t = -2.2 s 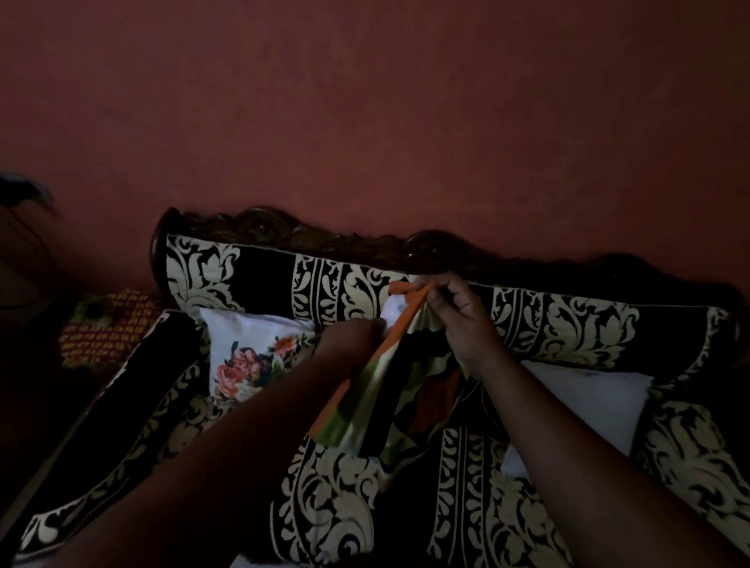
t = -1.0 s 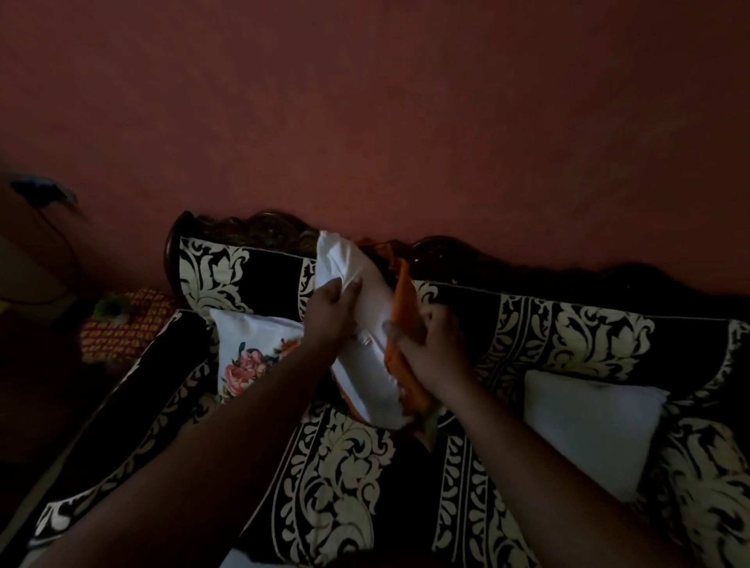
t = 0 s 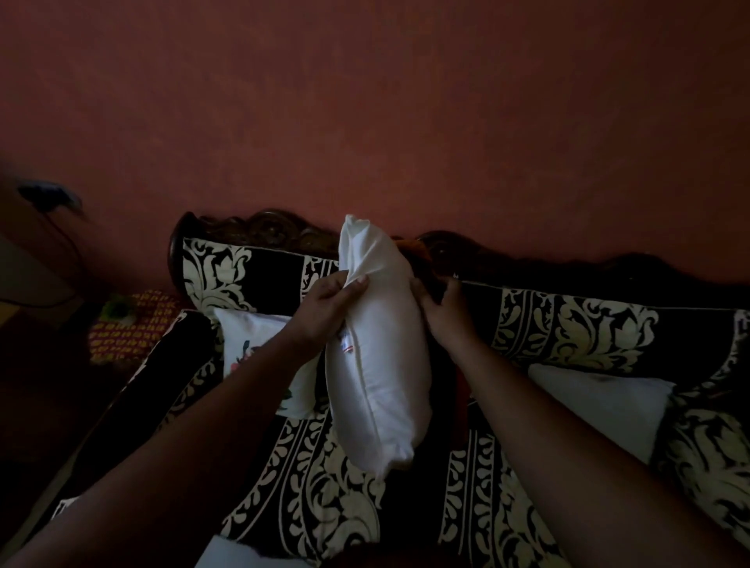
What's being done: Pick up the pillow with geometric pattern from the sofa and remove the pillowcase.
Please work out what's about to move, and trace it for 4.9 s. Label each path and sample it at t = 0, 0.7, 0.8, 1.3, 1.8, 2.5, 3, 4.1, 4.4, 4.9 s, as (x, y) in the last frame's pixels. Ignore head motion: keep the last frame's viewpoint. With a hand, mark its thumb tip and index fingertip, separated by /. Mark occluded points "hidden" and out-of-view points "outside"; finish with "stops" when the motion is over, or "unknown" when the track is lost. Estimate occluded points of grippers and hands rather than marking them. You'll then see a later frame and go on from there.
orange geometric pillowcase: (449, 375) (419, 430) (410, 429) (402, 379) (400, 375) (458, 415) (480, 421) (532, 463) (508, 484) (539, 471)
white pillow insert: (381, 351) (353, 378) (346, 377) (355, 354) (350, 345) (366, 352) (389, 367) (408, 409) (416, 409) (445, 378)
left hand: (364, 278)/(377, 290) (366, 304)/(355, 301) (371, 308)/(344, 273) (354, 283)/(356, 292) (345, 270)/(352, 279) (288, 265)/(300, 267) (382, 296)/(336, 237) (432, 377)/(424, 350) (438, 372)/(438, 349) (491, 498)/(514, 458)
right hand: (414, 279)/(433, 278) (412, 292)/(409, 298) (399, 298)/(401, 308) (411, 312)/(417, 290) (440, 313)/(432, 309) (502, 313)/(491, 319) (445, 313)/(458, 300) (523, 418)/(529, 422) (528, 436)/(538, 442) (599, 465)/(604, 476)

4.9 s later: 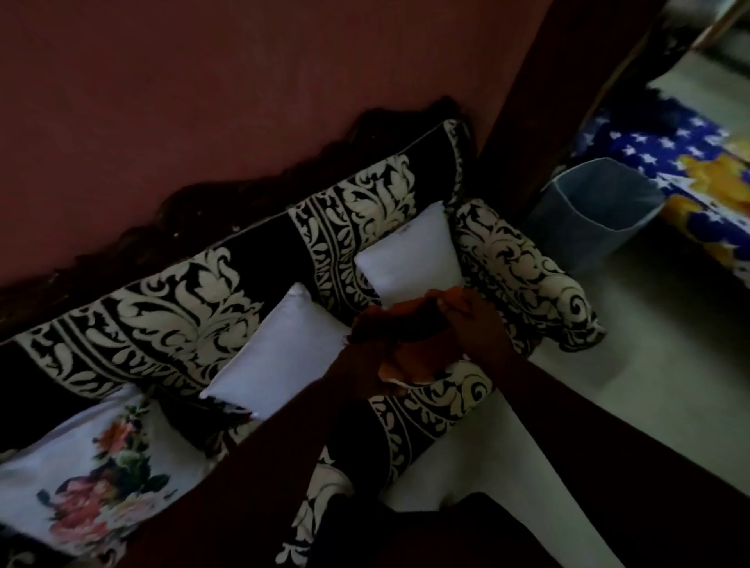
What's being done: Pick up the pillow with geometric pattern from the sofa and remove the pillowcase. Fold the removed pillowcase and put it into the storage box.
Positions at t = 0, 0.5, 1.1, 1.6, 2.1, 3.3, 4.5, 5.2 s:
orange geometric pillowcase: (410, 340) (586, 347) outside outside outside outside (682, 139) (654, 160)
left hand: (396, 388)/(390, 344) (517, 268)/(507, 281) (695, 249)/(678, 248) outside outside outside (667, 136)/(665, 138) (671, 168)/(644, 167)
right hand: (439, 303)/(446, 306) (657, 355)/(686, 306) outside outside outside outside (699, 134)/(689, 133) (677, 161)/(670, 164)

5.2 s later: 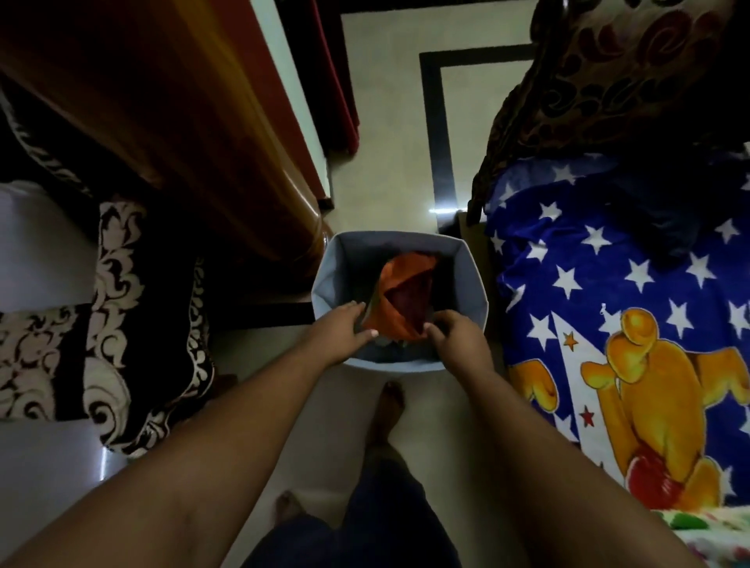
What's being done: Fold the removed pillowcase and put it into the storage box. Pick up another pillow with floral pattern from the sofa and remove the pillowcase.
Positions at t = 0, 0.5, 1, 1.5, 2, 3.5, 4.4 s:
orange geometric pillowcase: (401, 299) (281, 457) hidden hidden hidden hidden hidden
left hand: (375, 332)/(362, 300) (171, 405)/(169, 359) outside outside outside outside outside
right hand: (426, 326)/(431, 322) (249, 380)/(266, 354) outside outside outside outside outside

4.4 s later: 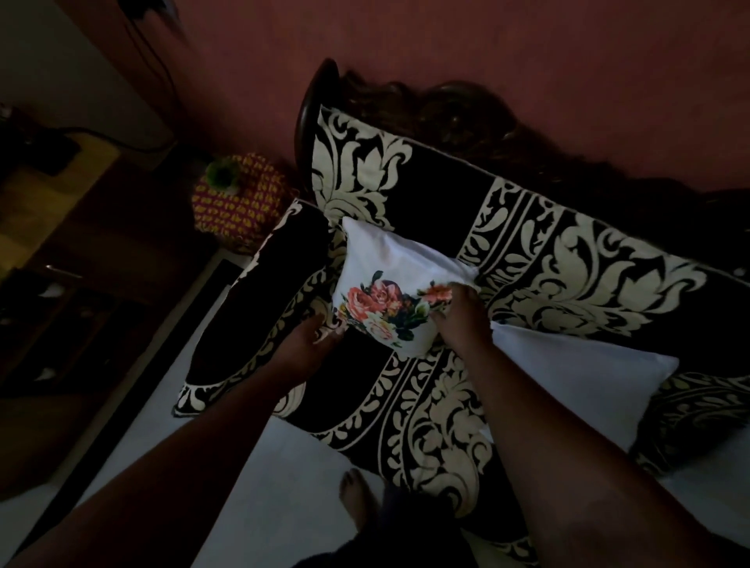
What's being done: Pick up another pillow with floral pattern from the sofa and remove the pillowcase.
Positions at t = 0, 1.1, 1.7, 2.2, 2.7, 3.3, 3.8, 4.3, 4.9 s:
white floral pillowcase: (396, 290) (367, 326) (352, 356) (370, 372) (321, 246) (354, 350) (328, 352) (345, 356) (359, 313)
white pillow insert: hidden hidden (259, 291) (254, 356) (194, 291) (273, 325) (264, 343) (214, 345) (124, 330)
left hand: (342, 333)/(328, 323) (309, 302)/(299, 278) (281, 330)/(296, 326) (251, 312)/(261, 306) (153, 213)/(167, 205) (269, 364)/(249, 286) (285, 346)/(290, 306) (223, 352)/(220, 303) (111, 246)/(137, 240)
right hand: (431, 311)/(450, 287) (381, 321)/(370, 314) (346, 305)/(361, 272) (382, 302)/(412, 296) (286, 376)/(350, 337) (311, 322)/(311, 287) (313, 298)/(353, 267) (387, 291)/(382, 311) (476, 302)/(476, 307)

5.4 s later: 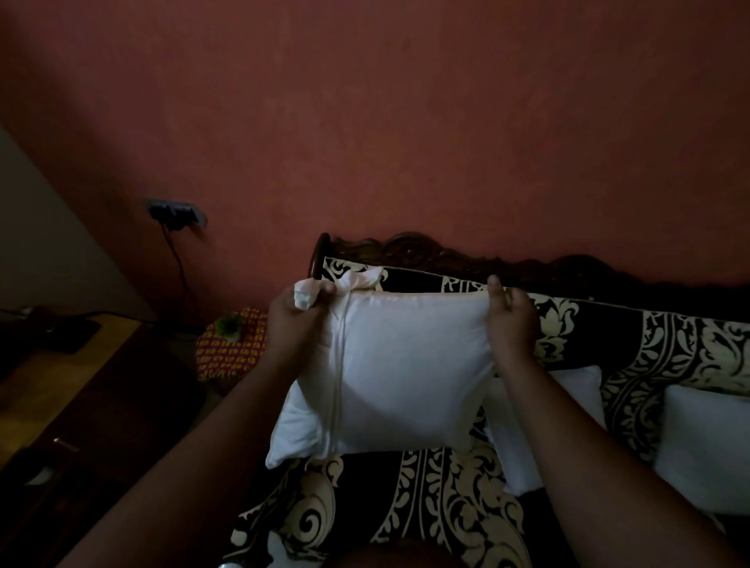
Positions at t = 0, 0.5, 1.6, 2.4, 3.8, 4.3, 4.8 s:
white floral pillowcase: (404, 369) (436, 358) (425, 320) (380, 380) (371, 369) (397, 378) (402, 371)
white pillow insert: (314, 375) (339, 356) (323, 322) (333, 351) (301, 351) (318, 359) (340, 340)
left hand: (332, 290)/(333, 296) (297, 275)/(308, 290) (268, 244)/(296, 263) (333, 323)/(338, 337) (298, 312)/(294, 338) (286, 297)/(285, 324) (317, 283)/(311, 309)
right hand: (495, 279)/(497, 311) (541, 283)/(535, 316) (442, 332)/(453, 323) (401, 351)/(414, 336) (419, 361)/(428, 361) (441, 362)/(444, 349) (392, 334)/(393, 319)

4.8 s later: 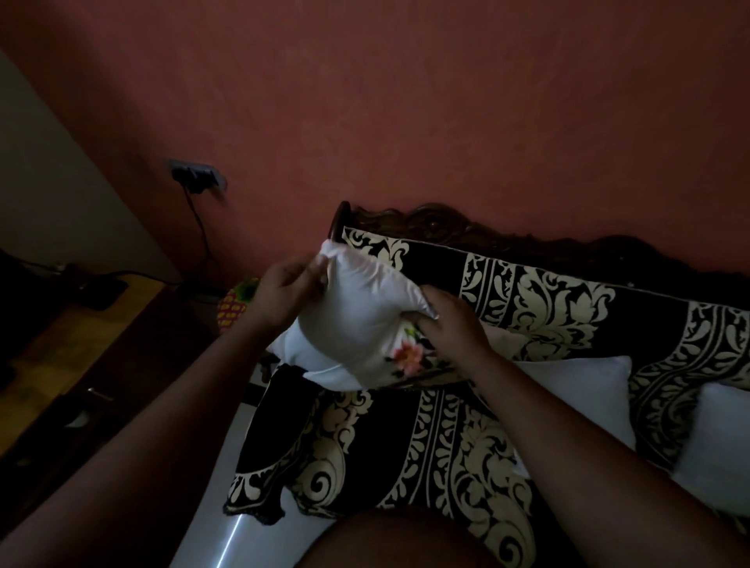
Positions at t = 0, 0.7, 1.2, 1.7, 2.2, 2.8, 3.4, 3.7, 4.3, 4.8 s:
white floral pillowcase: (416, 354) (406, 352) (423, 321) (436, 380) (450, 346) (462, 359) (462, 385) (469, 373) (481, 383) (476, 423)
white pillow insert: (352, 319) (356, 311) (353, 305) (389, 310) (391, 294) (405, 333) (422, 351) (427, 343) (423, 340) (419, 337)
left hand: (329, 257)/(323, 285) (350, 297)/(342, 295) (323, 281)/(321, 278) (376, 313)/(371, 302) (367, 321)/(321, 282) (416, 314)/(386, 287) (426, 334)/(404, 303) (420, 335)/(402, 301) unknown
right hand: (408, 315)/(410, 298) (387, 337)/(415, 313) (441, 357)/(444, 357) (438, 277)/(440, 292) (486, 297)/(474, 301) (471, 285)/(474, 303) (483, 335)/(484, 345) (503, 313)/(493, 342) (500, 335)/(492, 343) (504, 351)/(501, 355)

